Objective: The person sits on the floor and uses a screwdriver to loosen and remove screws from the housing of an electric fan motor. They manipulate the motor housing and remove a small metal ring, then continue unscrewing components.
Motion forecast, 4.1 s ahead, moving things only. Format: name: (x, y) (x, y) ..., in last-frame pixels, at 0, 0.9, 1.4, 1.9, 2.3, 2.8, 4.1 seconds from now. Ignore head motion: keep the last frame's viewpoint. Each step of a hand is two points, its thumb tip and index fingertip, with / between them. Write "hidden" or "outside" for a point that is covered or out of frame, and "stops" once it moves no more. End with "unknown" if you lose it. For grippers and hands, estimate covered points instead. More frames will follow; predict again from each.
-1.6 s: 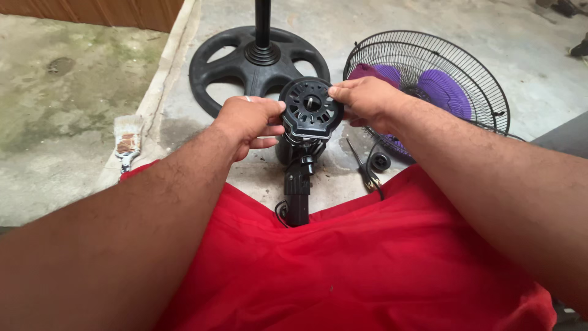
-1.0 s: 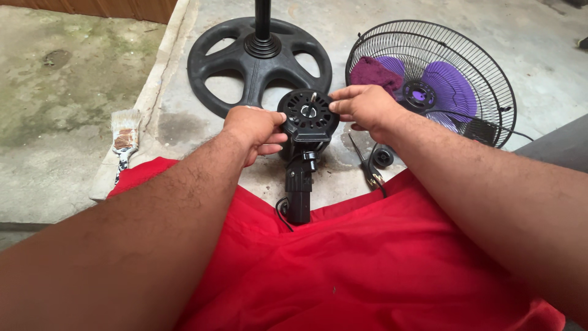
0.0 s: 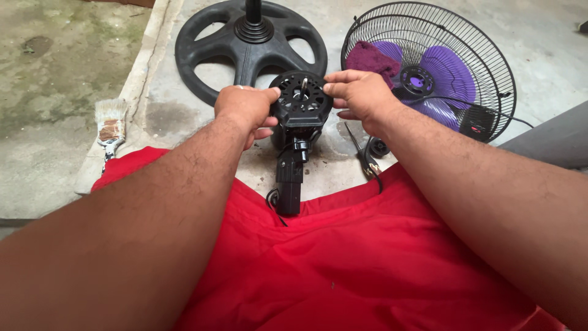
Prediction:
round black vented motor cover: (302, 98) (300, 105) (298, 102) (301, 101) (303, 100) (301, 83) (315, 38)
left hand: (276, 92)/(269, 99) (278, 102)/(269, 105) (276, 100)/(268, 105) (277, 96)/(269, 101) (281, 95)/(272, 102) (275, 71)/(270, 83) (281, 31)/(279, 22)
right hand: (327, 89)/(325, 83) (324, 98)/(322, 94) (323, 97)/(320, 92) (325, 96)/(324, 93) (327, 96)/(327, 93) (330, 74)/(331, 73) (349, 45)/(344, 31)

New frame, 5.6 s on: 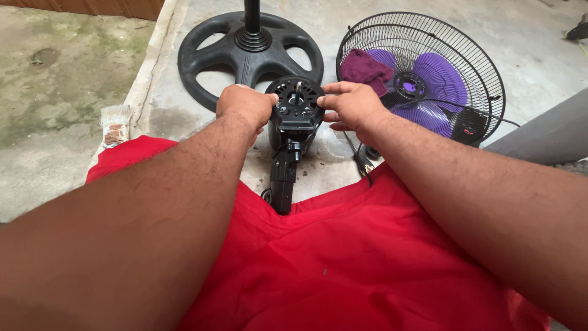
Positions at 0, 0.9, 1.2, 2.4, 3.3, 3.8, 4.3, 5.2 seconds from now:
left hand: (276, 98)/(261, 107) (279, 105)/(264, 111) (278, 99)/(268, 116) (281, 100)/(276, 105) (281, 110)/(269, 109) (279, 113)/(270, 115) (280, 109)/(271, 115) (278, 89)/(269, 101)
right hand: (320, 103)/(320, 93) (321, 108)/(322, 99) (322, 105)/(321, 98) (323, 108)/(324, 108) (320, 117)/(323, 111) (317, 115)/(321, 104) (318, 112)/(318, 110) (318, 111)/(318, 111)

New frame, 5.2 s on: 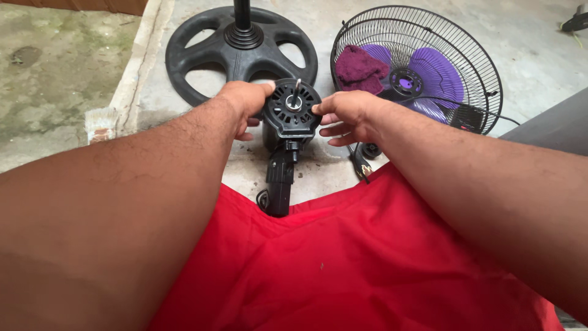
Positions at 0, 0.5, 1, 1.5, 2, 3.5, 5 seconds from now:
black and yellow screwdriver: (359, 164) (359, 164) (359, 164) (359, 164) (359, 164) (417, 66) (243, 146)
left hand: (272, 87)/(263, 100) (275, 87)/(285, 89) (280, 81)/(283, 88) (257, 95)/(253, 111) (267, 119)/(268, 123) (172, 65)/(174, 67) (178, 84)/(183, 93)
right hand: (313, 109)/(313, 110) (312, 108)/(314, 112) (308, 108)/(303, 102) (311, 108)/(308, 103) (312, 122)/(313, 102) (417, 48)/(417, 51) (259, 156)/(251, 134)

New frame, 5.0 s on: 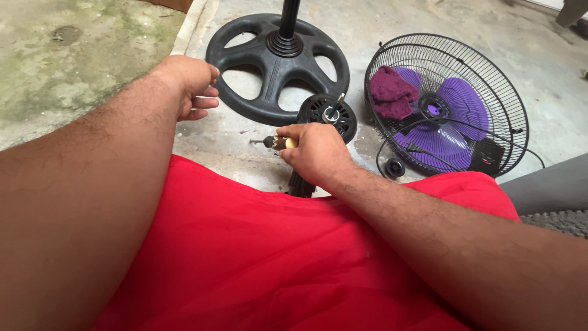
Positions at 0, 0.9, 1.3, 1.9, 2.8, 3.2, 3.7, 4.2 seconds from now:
round black vented motor cover: (329, 116) (329, 116) (329, 116) (329, 116) (322, 106) (319, 101) (319, 104) (317, 105)
black fan motor with neck bracket: (303, 182) (303, 182) (303, 182) (303, 182) (311, 150) (307, 150) (304, 153) (299, 154)
black and yellow screwdriver: (274, 143) (412, 114) (410, 116) (410, 91) (371, 152) (369, 163) (363, 155) (375, 153)
small metal screw: hidden (329, 106) (330, 106) (340, 112) hidden hidden hidden hidden
left hand: (213, 72)/(215, 81) (322, 114)/(321, 110) (325, 113)/(323, 109) (289, 91)/(285, 88) (323, 153)/(287, 108) (324, 160)/(288, 107) (301, 96)/(294, 105) (297, 97)/(292, 89)
right hand: (284, 154)/(279, 131) (437, 127)/(426, 104) (432, 127)/(423, 107) (463, 46)/(447, 69) (311, 124)/(331, 81) (301, 123)/(322, 78) (303, 128)/(323, 82) (321, 110)/(344, 77)

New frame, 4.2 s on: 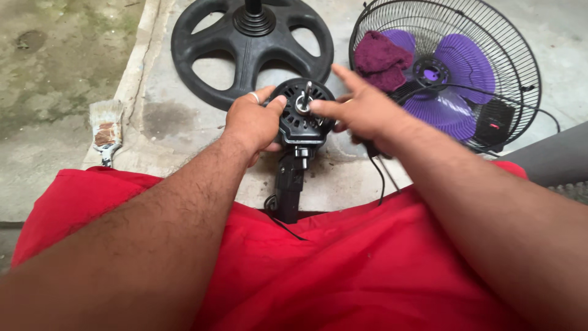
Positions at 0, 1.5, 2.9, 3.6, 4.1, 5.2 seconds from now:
round black vented motor cover: (302, 109) (304, 115) (297, 115) (318, 113) (353, 129) (353, 129)
black fan motor with neck bracket: (294, 159) (297, 163) (299, 159) (305, 156) (318, 161) (318, 161)
black and yellow screwdriver: (374, 151) (359, 164) (362, 161) (363, 159) (403, 88) (414, 60)
left hand: (284, 99)/(278, 90) (277, 113)/(277, 97) (285, 107)/(281, 107) (283, 107)/(277, 119) (283, 112)/(281, 107) (329, 120)/(335, 95)
right hand: (309, 111)/(333, 68) (320, 127)/(316, 105) (325, 121)/(324, 105) (329, 119)/(341, 106) (422, 29)/(418, 38) outside

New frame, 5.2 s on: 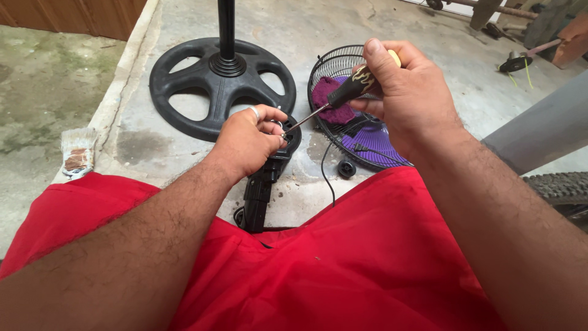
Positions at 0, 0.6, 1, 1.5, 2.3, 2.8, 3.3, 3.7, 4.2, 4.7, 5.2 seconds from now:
round black vented motor cover: (286, 136) (286, 136) (286, 136) (286, 136) (275, 136) (262, 136) (244, 138) (231, 138) (225, 137) (224, 139) (225, 143)
black fan motor with neck bracket: (267, 172) (267, 172) (267, 172) (267, 172) (261, 174) (257, 173) (252, 173) (248, 174) (245, 173) stops
black and yellow screwdriver: (342, 95) (341, 96) (340, 99) (338, 98) (309, 107) (300, 110) (287, 109) (275, 103) stops
left hand: (279, 142)/(285, 121) (279, 140)/(284, 120) (278, 139)/(283, 120) (278, 141)/(284, 122) (267, 140)/(270, 126) (252, 136)/(255, 124) (258, 137)/(250, 151) (258, 138)/(248, 152) (257, 137)/(247, 154) (259, 139)/(247, 155) (260, 141)/(247, 159)
right hand: (376, 45)/(365, 52) (373, 47)/(363, 55) (369, 50)/(361, 56) (369, 50)/(360, 57) (318, 104)/(313, 88) (306, 113)/(302, 96) (293, 107)/(288, 92) (281, 103)/(277, 85) (283, 103)/(280, 87) (290, 102)/(280, 77) (273, 95)/(295, 80)

